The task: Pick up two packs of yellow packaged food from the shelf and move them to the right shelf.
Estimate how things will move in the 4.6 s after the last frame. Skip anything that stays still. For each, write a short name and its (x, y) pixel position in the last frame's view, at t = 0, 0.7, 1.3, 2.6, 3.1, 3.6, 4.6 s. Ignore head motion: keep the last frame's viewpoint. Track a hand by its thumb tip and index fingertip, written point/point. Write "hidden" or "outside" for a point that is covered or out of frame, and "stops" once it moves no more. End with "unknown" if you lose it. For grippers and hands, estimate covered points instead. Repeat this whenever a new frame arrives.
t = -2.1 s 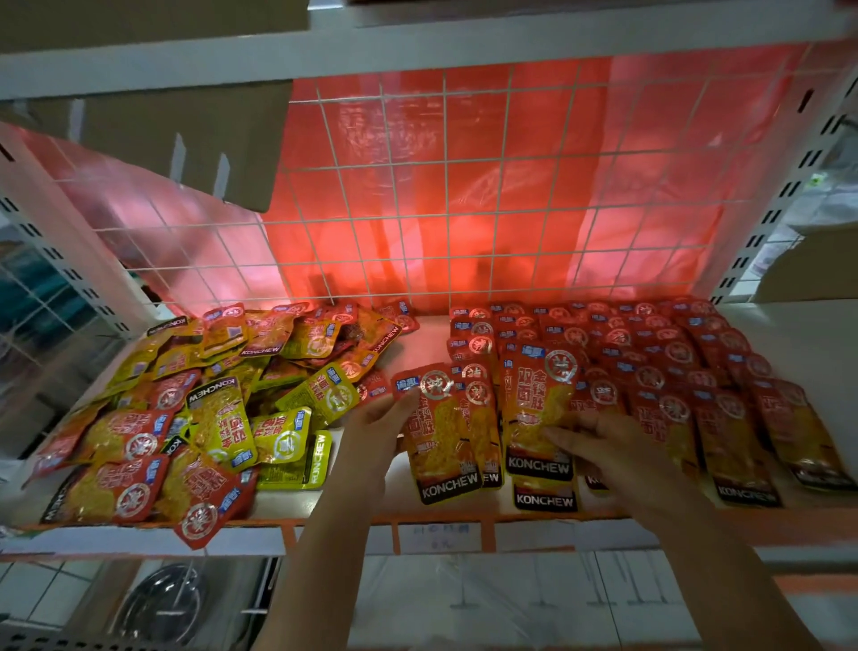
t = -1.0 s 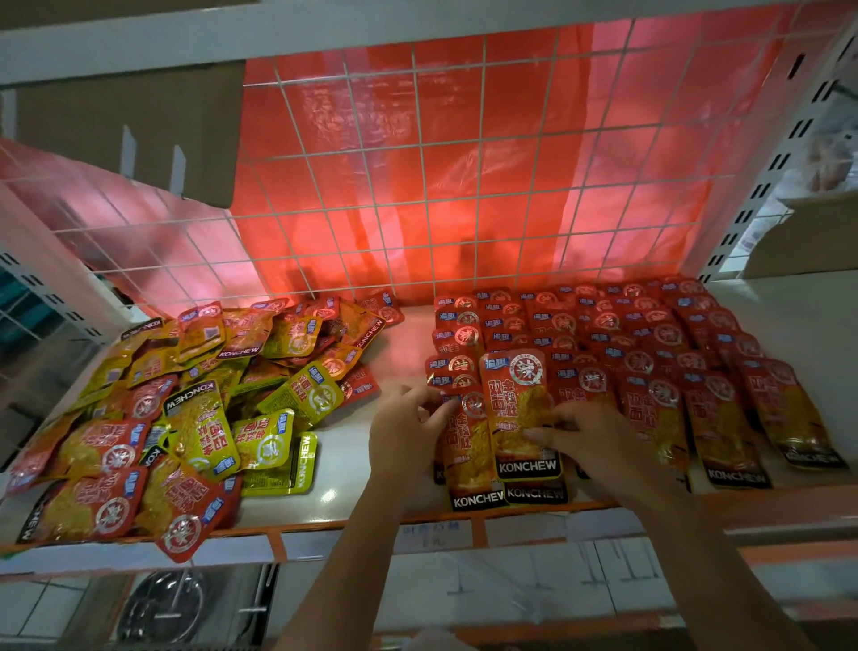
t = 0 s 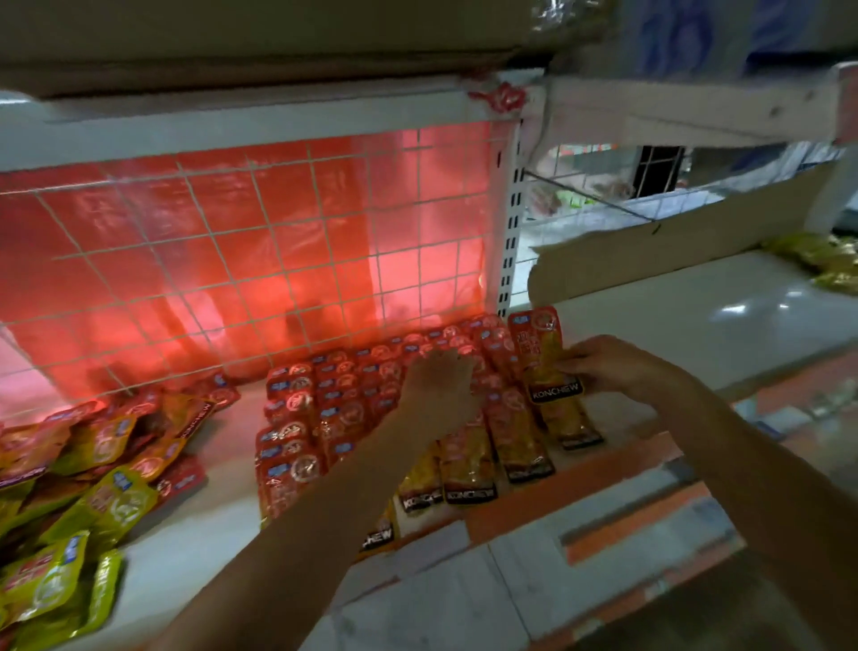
red and orange KONCHEW snack pack: (543, 353) (544, 335) (537, 336) hidden hidden hidden hidden
yellow KONCHEW snack pack: (101, 510) (101, 510) (101, 510) (101, 510) (107, 504) (130, 450) (158, 480)
left hand: (486, 383)/(466, 362) (515, 352)/(494, 344) (515, 350)/(495, 345) outside (20, 556)/outside outside (48, 539)/(29, 522)
right hand: (551, 367)/(554, 376) (550, 337)/(568, 348) (544, 341)/(556, 341) (117, 503)/(125, 462) (114, 495)/(127, 451) (139, 412)/(139, 416) (160, 453)/(150, 450)

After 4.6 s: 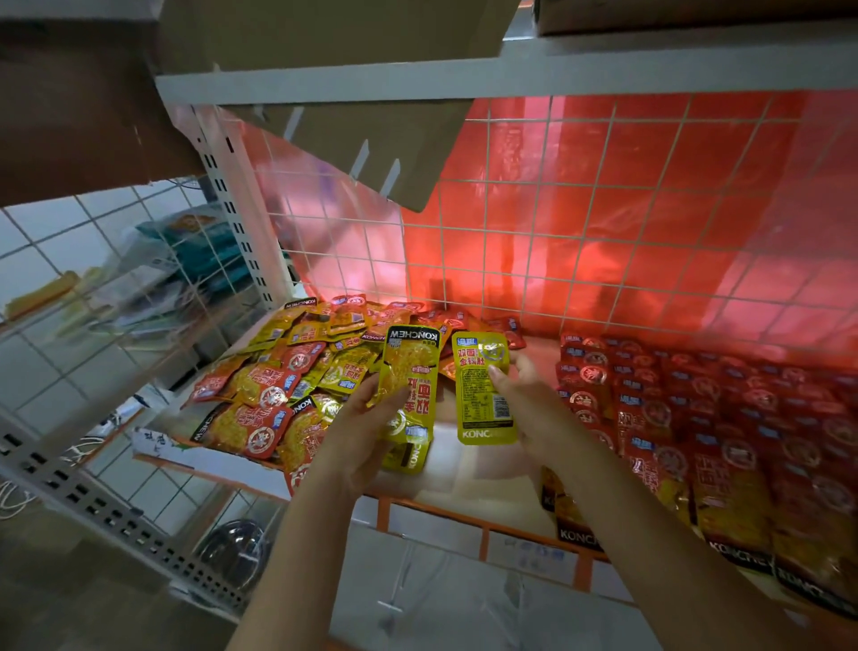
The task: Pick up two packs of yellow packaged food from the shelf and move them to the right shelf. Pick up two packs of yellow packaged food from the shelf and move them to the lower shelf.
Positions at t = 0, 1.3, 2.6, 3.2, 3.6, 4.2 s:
yellow KONCHEW snack pack: (409, 376) (408, 381) outside hidden hidden hidden
yellow KONCHEW snack pack: (483, 388) (514, 387) outside hidden hidden hidden
left hand: (412, 393)/(408, 374) (398, 364)/(386, 371) (847, 470)/(855, 483) unknown
right hand: (484, 366)/(480, 360) (509, 366)/(480, 373) outside unknown

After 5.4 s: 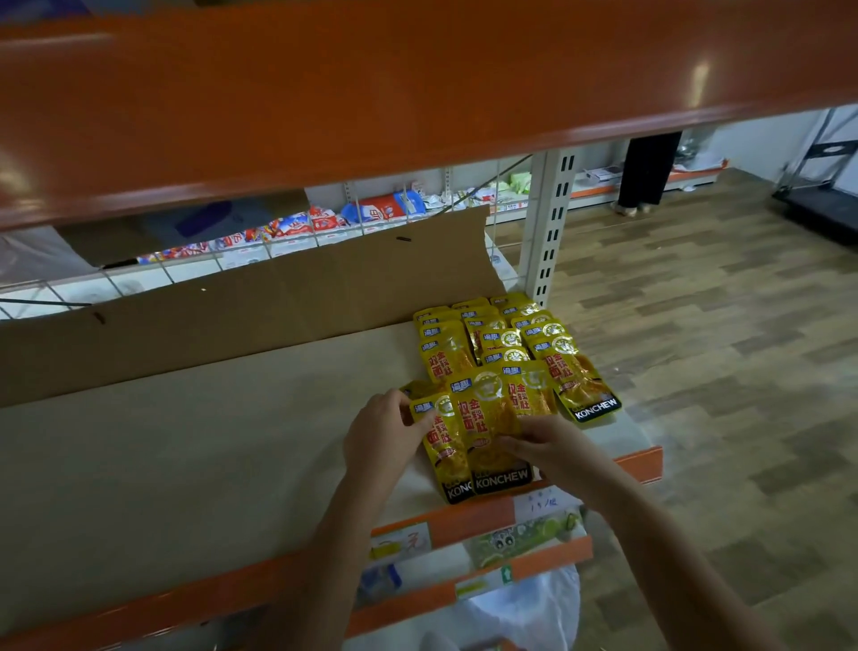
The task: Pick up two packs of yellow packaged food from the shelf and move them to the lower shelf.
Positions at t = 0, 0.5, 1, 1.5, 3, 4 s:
yellow KONCHEW snack pack: (445, 446) (443, 444) (464, 434) stops
yellow KONCHEW snack pack: (489, 431) (492, 428) (509, 421) (520, 417) (395, 355) (392, 343)
left hand: (434, 404)/(409, 404) (409, 385)/(407, 381) (441, 359)/(439, 359) (446, 366)/(442, 353) (354, 369)/(350, 385) (314, 373)/(321, 384)
right hand: (495, 439)/(498, 453) (499, 434)/(499, 449) (515, 431)/(514, 448) (524, 428)/(527, 445) (407, 346)/(412, 353) (405, 332)/(410, 325)

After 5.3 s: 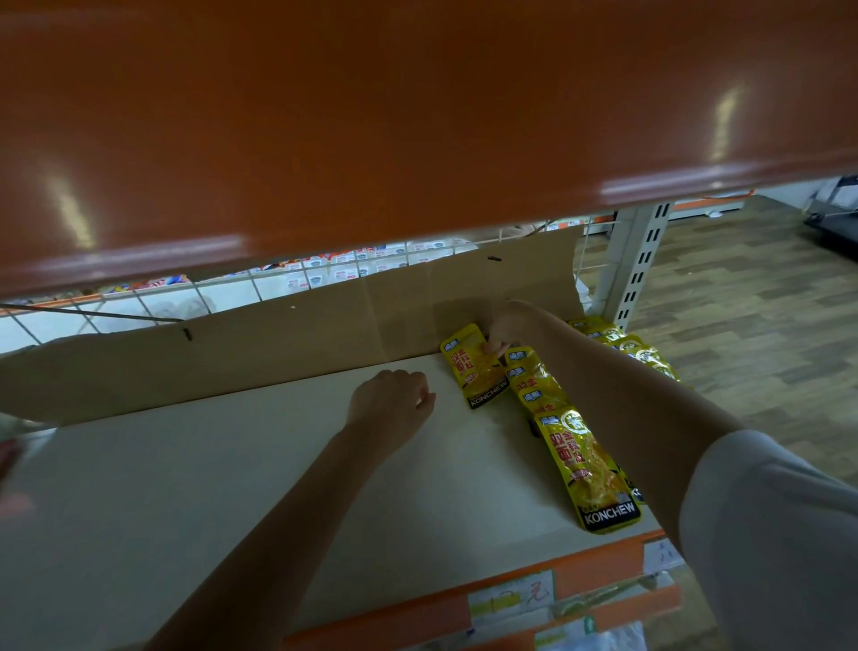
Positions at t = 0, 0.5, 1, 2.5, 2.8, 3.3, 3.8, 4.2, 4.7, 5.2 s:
right hand: (493, 349)/(503, 359) (495, 353)/(497, 358) (495, 343)/(497, 355) outside outside outside outside outside outside outside

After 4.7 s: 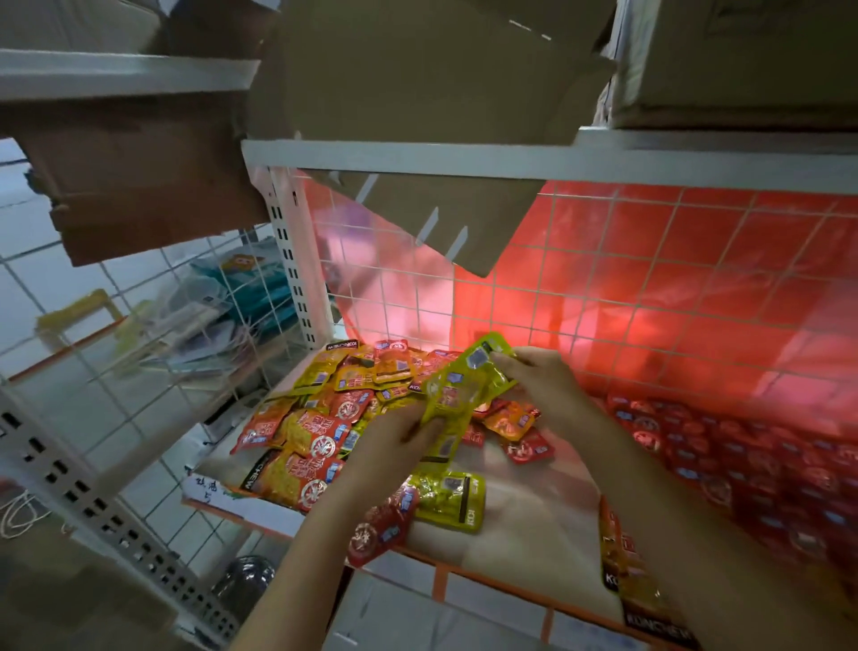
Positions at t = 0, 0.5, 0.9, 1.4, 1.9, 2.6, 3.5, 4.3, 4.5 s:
yellow KONCHEW snack pack: (440, 436) (416, 425) (400, 463) (394, 466) (401, 466) (420, 456) (426, 455) (459, 473) (506, 491)
yellow KONCHEW snack pack: (472, 375) (484, 426) (461, 445) (487, 460) (493, 460) (515, 453) (530, 480) (540, 508) (590, 534)
left hand: (443, 421)/(440, 437) (419, 447)/(433, 434) (412, 420)/(425, 431) (390, 425)/(415, 442) (393, 424)/(410, 442) (413, 419)/(435, 438) (417, 413)/(427, 428) (455, 417)/(464, 433) (503, 429)/(513, 447)
right hand: (489, 355)/(493, 378) (516, 390)/(494, 402) (465, 449)/(458, 434) (495, 432)/(488, 433) (489, 422)/(474, 427) (502, 468)/(496, 447) (543, 459)/(538, 450) (518, 534)/(514, 497) (582, 551)/(567, 528)

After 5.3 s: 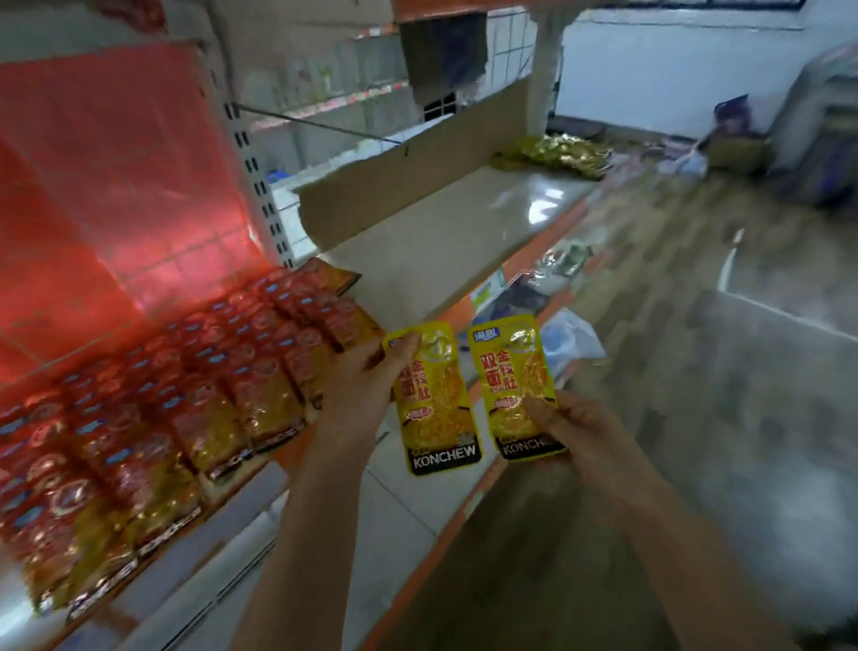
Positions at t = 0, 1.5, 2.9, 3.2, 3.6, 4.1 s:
yellow KONCHEW snack pack: (432, 397) (583, 171) (504, 171) (500, 171) (497, 167) (500, 163)
yellow KONCHEW snack pack: (516, 387) (622, 157) (535, 159) (533, 161) stops
left hand: (415, 336)/(423, 356) (566, 148)/(573, 153) (497, 162)/(501, 160) stops
right hand: (522, 400)/(505, 409) (625, 163)/(629, 162) (547, 154)/(543, 159) (536, 156)/(543, 150) stops

